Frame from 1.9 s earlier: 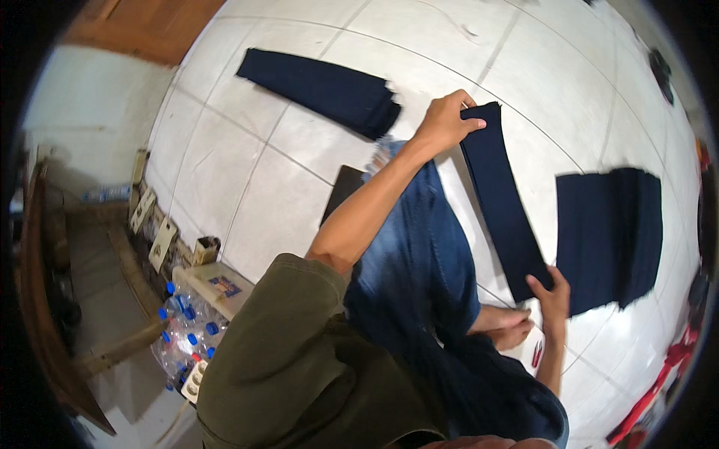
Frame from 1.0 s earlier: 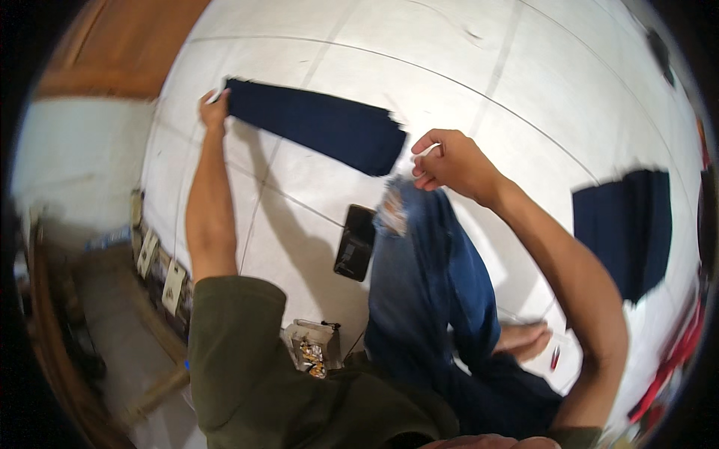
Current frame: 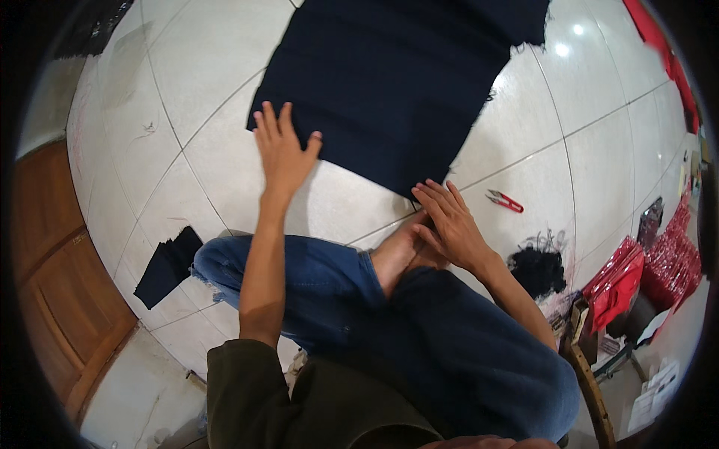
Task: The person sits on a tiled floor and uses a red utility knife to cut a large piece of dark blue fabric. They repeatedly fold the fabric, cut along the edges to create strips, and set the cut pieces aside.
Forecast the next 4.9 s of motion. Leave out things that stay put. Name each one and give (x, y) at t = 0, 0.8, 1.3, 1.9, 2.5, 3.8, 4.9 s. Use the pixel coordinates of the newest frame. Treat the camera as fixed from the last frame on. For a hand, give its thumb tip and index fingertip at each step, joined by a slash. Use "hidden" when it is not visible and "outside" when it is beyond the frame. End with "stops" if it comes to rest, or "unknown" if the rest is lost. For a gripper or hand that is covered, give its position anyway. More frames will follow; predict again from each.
large dark blue fabric sheet: (388, 79) (382, 98) (379, 101) (375, 107) (373, 99) (382, 96) (376, 110)
red thread snips: (506, 201) (506, 201) (506, 201) (506, 201) (506, 189) (486, 122) (527, 175)
left hand: (315, 134)/(285, 103) (422, 149)/(431, 136) (423, 155)/(427, 142) (415, 182)/(414, 171) (456, 153)/(453, 147) (472, 142)/(467, 138) (455, 155)/(457, 132)
right hand: (417, 228)/(417, 192) (448, 162)/(456, 149) (476, 155)/(469, 158) (568, 214)/(563, 214) (498, 193)/(508, 181) (480, 125)/(487, 114) (522, 162)/(513, 161)

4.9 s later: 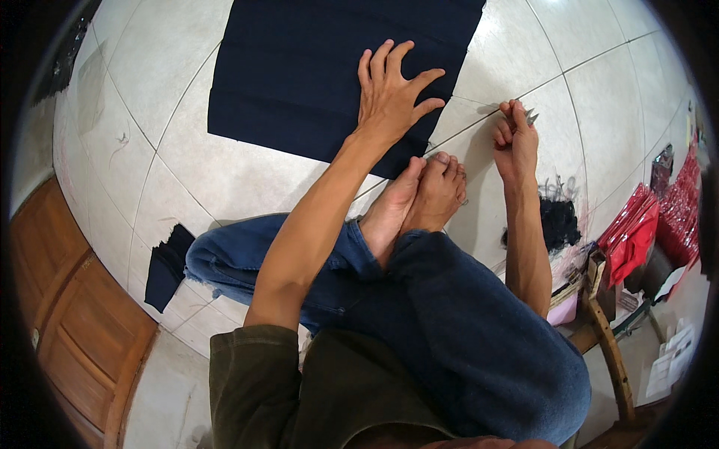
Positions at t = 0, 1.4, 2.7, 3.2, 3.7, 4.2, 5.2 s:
large dark blue fabric sheet: (337, 65) (339, 76) (336, 80) (334, 79) (334, 79) (337, 75) (341, 54)
red thread snips: (527, 118) (459, 109) (460, 107) (452, 101) (449, 99) (446, 97) (540, 139)
left hand: (441, 102)/(439, 76) (452, 116)/(461, 71) (454, 106)/(457, 55) (455, 103)/(454, 53) (449, 107)/(454, 52) (448, 109)/(453, 52) (432, 69)/(457, 65)
right hand: (520, 103)/(509, 103) (468, 110)/(468, 112) (470, 108)/(471, 111) (452, 101)/(457, 106) (452, 100)/(454, 105) (448, 100)/(452, 104) (482, 112)/(492, 107)

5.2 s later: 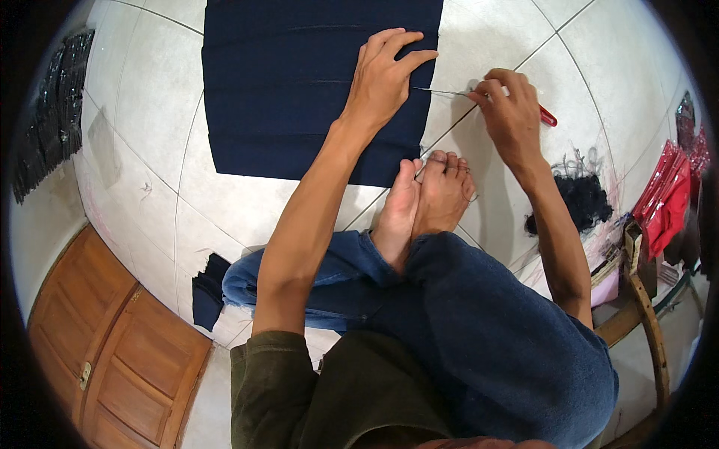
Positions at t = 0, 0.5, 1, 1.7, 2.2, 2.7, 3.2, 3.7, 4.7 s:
large dark blue fabric sheet: (320, 70) (322, 67) (322, 70) (318, 71) (318, 73) (310, 79) stops
red thread snips: (544, 113) (534, 107) (451, 98) (564, 79) stops
left hand: (410, 63)/(433, 52) (455, 77)/(448, 73) (451, 68)/(448, 70) (530, 233)/(529, 228) (425, 69)/(427, 64) (411, 47)/(405, 40) (412, 46)/(408, 41) (413, 47)/(406, 39) (410, 85)/(407, 48)
right hand: (475, 95)/(483, 89) (533, 110)/(544, 97) (455, 108)/(461, 99) (553, 70)/(563, 59) (432, 89)/(439, 83) (419, 109)/(427, 109) (426, 69)/(429, 74) (414, 72)/(417, 77) (532, 105)/(534, 99)

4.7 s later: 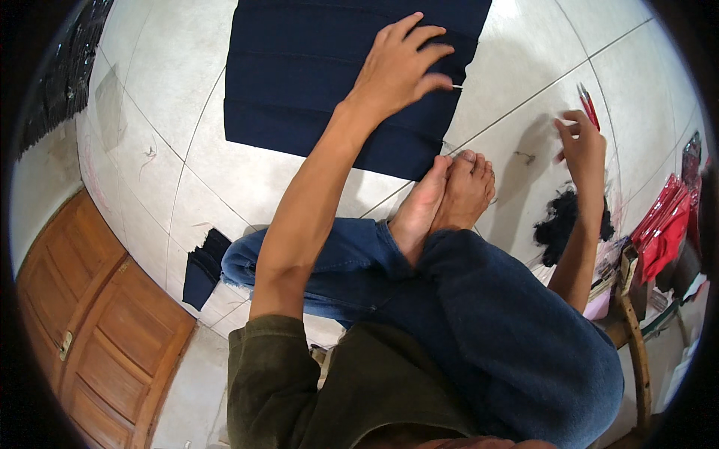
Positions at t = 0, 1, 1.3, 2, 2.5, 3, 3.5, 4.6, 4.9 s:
red thread snips: (588, 106) (471, 85) (464, 88) (455, 86) (448, 83) (445, 81) (521, 98) (528, 104) (528, 104)
right hand: (556, 122)/(558, 117) (475, 85)/(487, 89) (470, 92)/(481, 96) (456, 87)/(466, 97) (448, 85)/(461, 94) (445, 84)/(456, 92) (516, 96)/(526, 86) (451, 63)/(449, 69) (450, 68)/(450, 76)

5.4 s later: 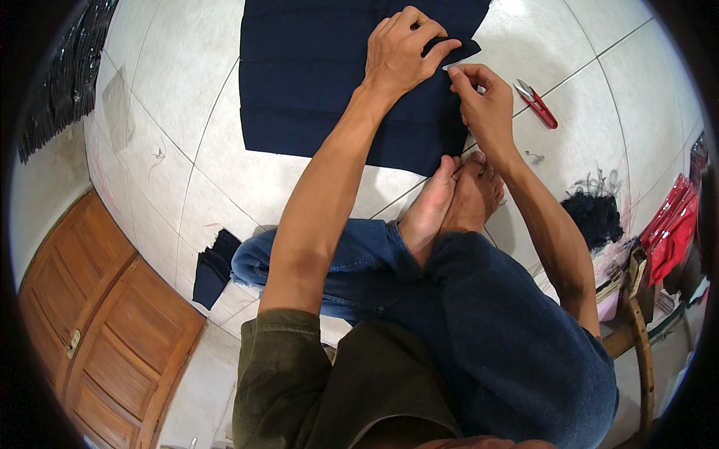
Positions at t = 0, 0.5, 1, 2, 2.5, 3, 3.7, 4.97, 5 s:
left hand: (456, 48)/(441, 36) (456, 47)/(440, 34) (459, 48)/(443, 35) (444, 28)/(431, 27) (449, 32)/(436, 29) (452, 32)/(439, 30) (453, 33)/(440, 28) (472, 76)/(469, 40) (474, 77)/(472, 38)
right hand: (453, 70)/(453, 77) (459, 64)/(457, 70) (468, 58)/(467, 65) (444, 86)/(455, 85) (447, 64)/(450, 66) (452, 64)/(453, 66) (480, 60)/(473, 63) (532, 109)/(540, 97) (529, 109)/(537, 96)

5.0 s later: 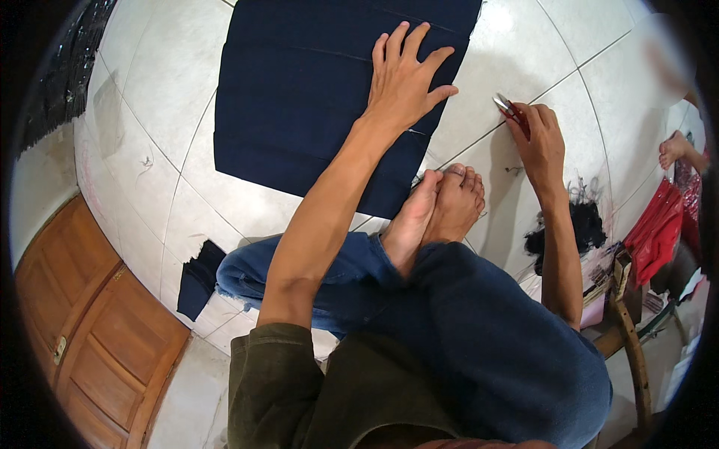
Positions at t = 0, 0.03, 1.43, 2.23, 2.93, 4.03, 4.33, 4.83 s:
red thread snips: (512, 113) (512, 114) (485, 91) (473, 76) (506, 85) (505, 87) (485, 90) (466, 98)
left hand: (452, 91)/(450, 56) (454, 92)/(452, 54) (448, 53)/(441, 42) (439, 43)/(426, 28) (454, 100)/(455, 67) (454, 93)/(457, 63) (461, 90)/(461, 63) (455, 94)/(463, 54)
right hand: (511, 121)/(519, 108) (508, 120)/(516, 108) (461, 89)/(467, 90) (445, 76)/(450, 84) (490, 85)/(492, 81) (490, 88)/(498, 79) (493, 87)/(496, 92) (469, 93)/(475, 99)

